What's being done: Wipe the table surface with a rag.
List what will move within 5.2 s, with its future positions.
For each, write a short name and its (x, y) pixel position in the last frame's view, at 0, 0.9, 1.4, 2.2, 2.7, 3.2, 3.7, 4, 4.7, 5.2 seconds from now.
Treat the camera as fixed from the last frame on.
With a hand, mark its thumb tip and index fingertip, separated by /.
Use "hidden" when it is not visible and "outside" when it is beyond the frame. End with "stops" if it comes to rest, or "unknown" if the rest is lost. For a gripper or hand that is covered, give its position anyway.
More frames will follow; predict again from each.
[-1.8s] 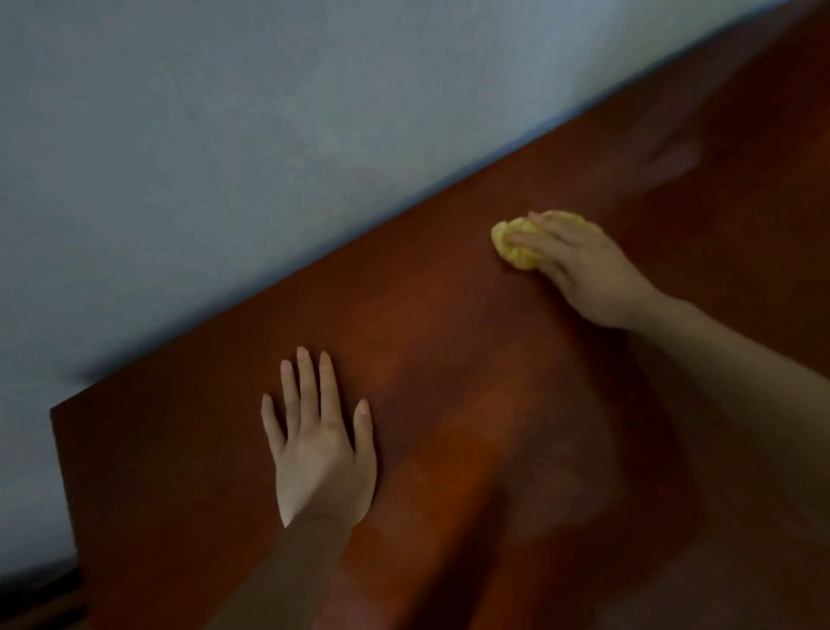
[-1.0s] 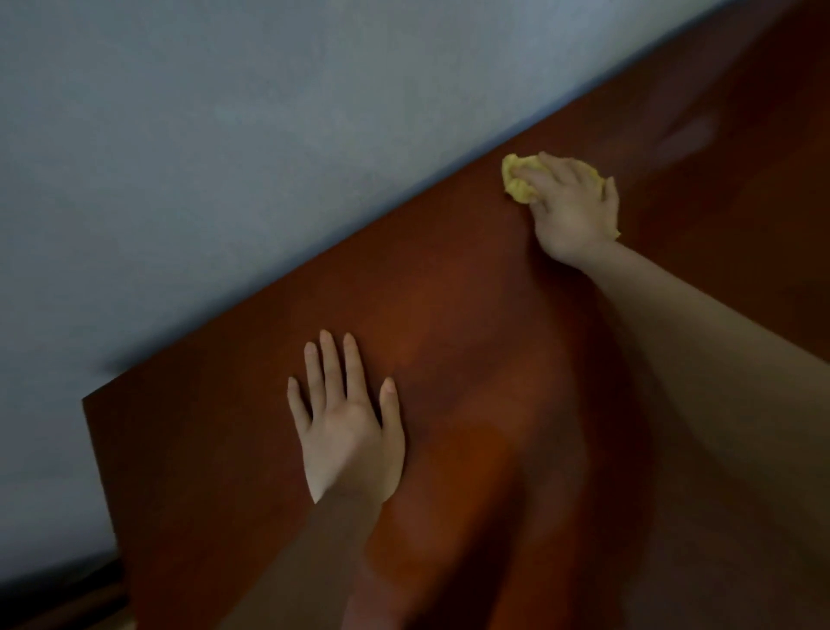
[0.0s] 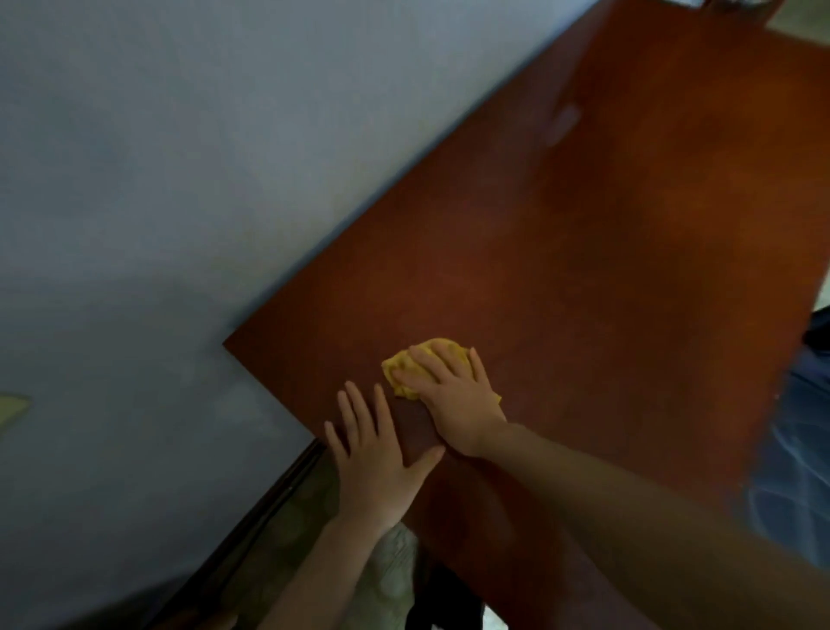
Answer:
yellow rag: (431, 369) (532, 538) (543, 525) (563, 551) (546, 509) (630, 355) (565, 562) (652, 558) (729, 296) (680, 476)
left hand: (442, 438)/(368, 379) (502, 536)/(482, 496) (512, 510)/(508, 509) (484, 508)/(457, 479) (504, 562)/(415, 491) (500, 593)/(418, 492) (490, 532)/(434, 478) (568, 525)/(522, 452) (651, 552)/(549, 472) (636, 573)/(547, 474)
right hand: (421, 399)/(391, 363) (559, 541)/(541, 491) (595, 516)/(595, 513) (606, 507)/(591, 471) (553, 560)/(534, 519) (634, 368)/(614, 346) (570, 627)/(557, 592) (673, 616)/(655, 590) (722, 310)/(709, 293) (700, 508)/(682, 498)

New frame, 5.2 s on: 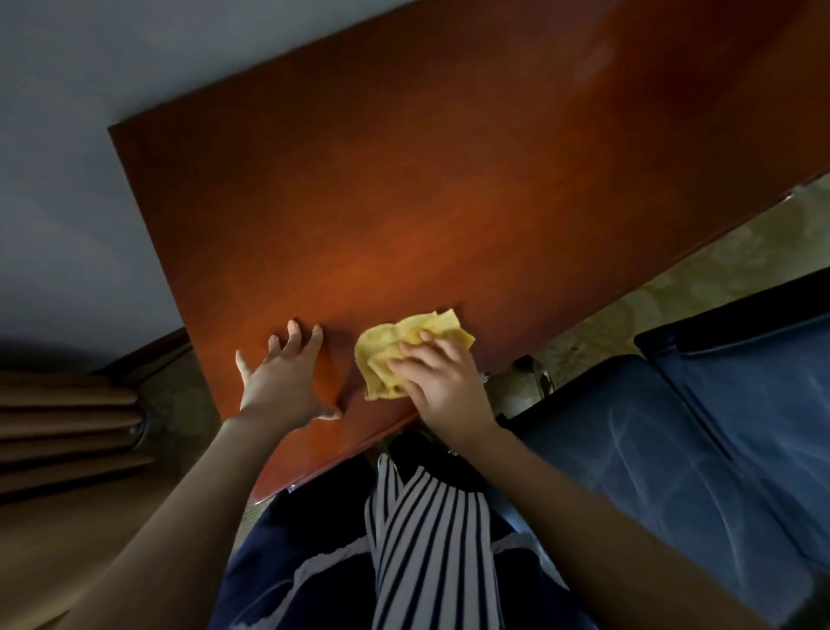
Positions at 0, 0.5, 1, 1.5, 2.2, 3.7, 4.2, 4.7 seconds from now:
yellow rag: (407, 351) (520, 268) (391, 254) (362, 373) (305, 211) (321, 282) (313, 424) (484, 269)
left hand: (345, 412)/(316, 319) (347, 400)/(316, 318) (309, 406)/(267, 326) (301, 425)/(249, 340) (239, 403)/(176, 339) (197, 432)/(188, 370) (229, 403)/(226, 344) (255, 388)/(259, 337)
right hand: (410, 379)/(398, 366) (519, 291)/(516, 269) (381, 270)/(372, 253) (375, 400)/(360, 390) (296, 231)/(279, 207) (303, 309)/(287, 281) (336, 458)/(299, 451) (486, 294)/(467, 267)

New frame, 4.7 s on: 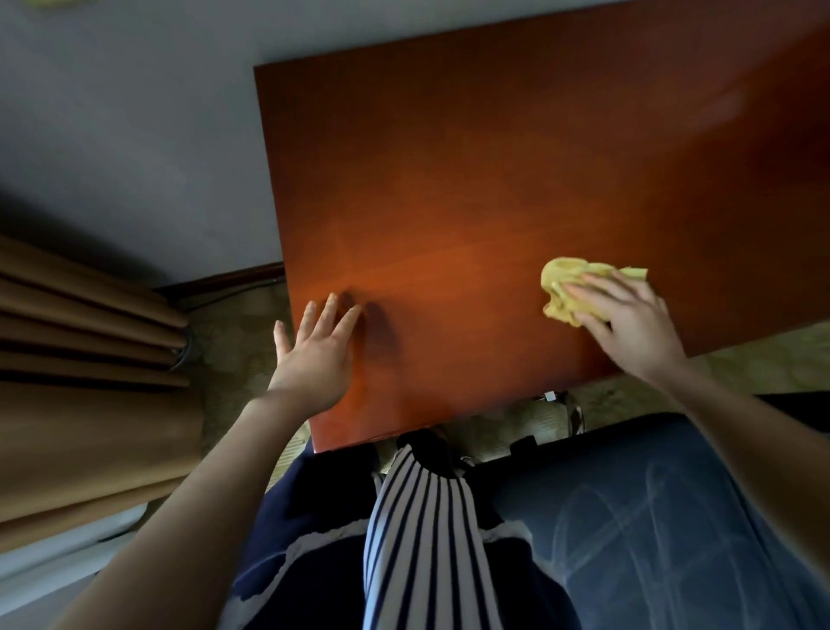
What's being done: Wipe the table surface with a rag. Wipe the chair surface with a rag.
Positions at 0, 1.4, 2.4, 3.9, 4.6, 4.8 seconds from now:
yellow rag: (584, 288) (651, 339) (460, 611) outside outside outside
left hand: (339, 342)/(353, 295) (457, 394)/(465, 337) outside outside outside outside/(550, 592)
right hand: (578, 314)/(565, 282) (629, 356)/(632, 325) outside/(471, 585) outside outside outside

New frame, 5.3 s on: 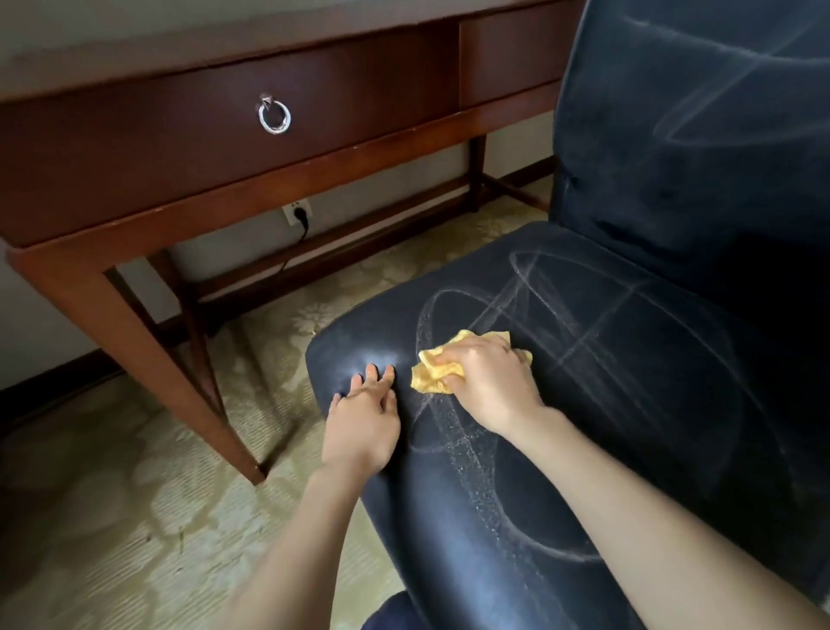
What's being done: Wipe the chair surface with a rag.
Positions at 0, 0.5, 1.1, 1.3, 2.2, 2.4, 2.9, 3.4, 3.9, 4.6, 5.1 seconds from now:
yellow rag: (460, 361) (469, 373) (648, 538) (783, 527) (594, 556) (607, 533) (643, 501) (788, 388) (649, 486) (630, 567) outside
black leather swivel chair: (571, 403) (581, 400) (610, 443) (632, 459) (645, 479) (627, 503) stops
left hand: (384, 385)/(387, 357) (393, 383)/(392, 358) (449, 517)/(430, 477) (458, 519)/(443, 481) (461, 535)/(436, 475) (459, 531)/(436, 476) (461, 537)/(439, 480) (459, 532)/(441, 477) (461, 534)/(440, 479) (447, 529)/(438, 479) (451, 525)/(435, 478)
right hand: (445, 370)/(425, 349) (452, 380)/(433, 363) (622, 596)/(607, 548) (752, 556)/(744, 516) (611, 520)/(583, 509) (658, 500)/(649, 471) (689, 442)/(679, 445) (799, 317)/(777, 305) (639, 442)/(629, 390) (593, 622)/(574, 563) outside

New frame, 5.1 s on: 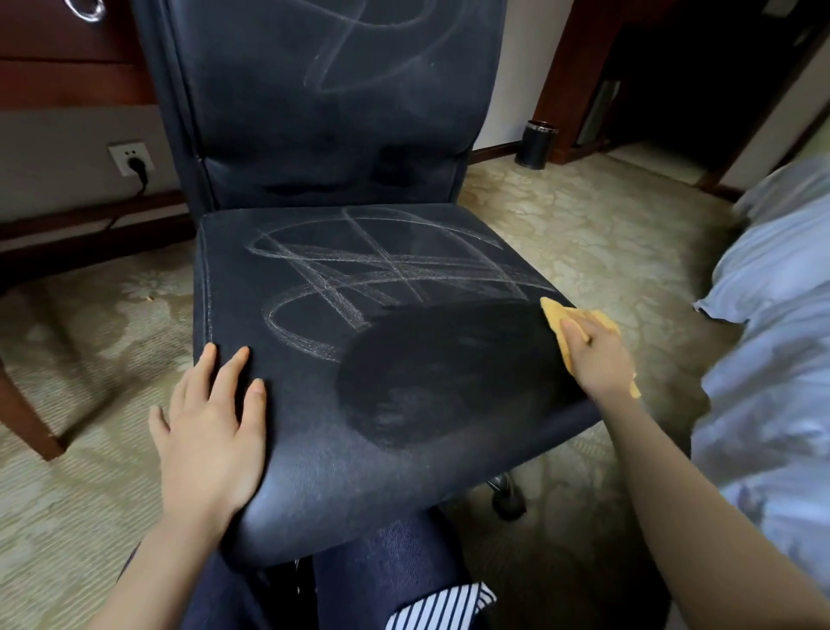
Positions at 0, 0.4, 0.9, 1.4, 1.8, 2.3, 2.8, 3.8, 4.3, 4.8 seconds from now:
yellow rag: (584, 340) (517, 314) (418, 410) (506, 378) (605, 353) (477, 418) (409, 450) (402, 290) (344, 425) (307, 330)
left hand: (253, 383)/(244, 352) (253, 384)/(241, 351) (241, 380)/(236, 344) (237, 379)/(232, 344) (266, 390)/(261, 356) (285, 401)/(284, 365) (277, 395)/(274, 359) (245, 382)/(239, 341) (229, 372)/(224, 333) (219, 372)/(218, 328)
right hand: (566, 322)/(568, 316) (478, 303)/(480, 291) (392, 459)/(376, 405) (487, 391)/(483, 362) (608, 358)/(604, 349) (452, 434)/(451, 393) (392, 488)/(383, 444) (372, 292)/(367, 278) (344, 475)/(298, 443) (306, 347)/(270, 324)

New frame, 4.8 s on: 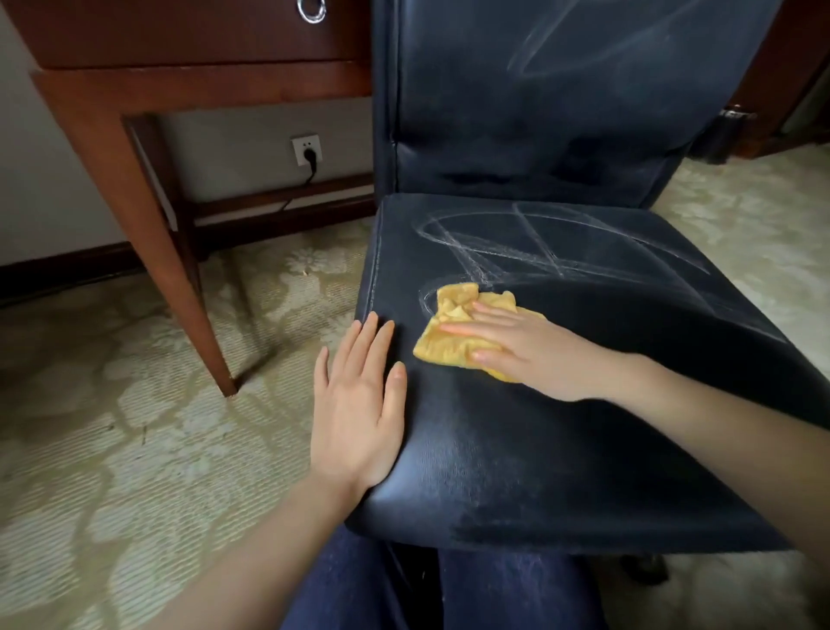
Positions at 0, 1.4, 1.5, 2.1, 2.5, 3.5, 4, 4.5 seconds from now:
yellow rag: (473, 331) (445, 353) (427, 315) (391, 268) (423, 369) (375, 264) (357, 400) (433, 402)
left hand: (396, 363)/(391, 317) (358, 349)/(356, 304) (358, 350)/(355, 303) (346, 348)/(335, 300) (344, 343)/(329, 294) (383, 524)/(331, 383) (381, 501)/(277, 391) (382, 526)/(304, 382)
right hand: (470, 350)/(438, 320) (439, 381)/(402, 355) (420, 331)/(391, 304) (374, 284)/(352, 281) (419, 408)/(378, 378) (350, 285)/(350, 295) (318, 461)/(329, 459) (417, 449)/(385, 403)

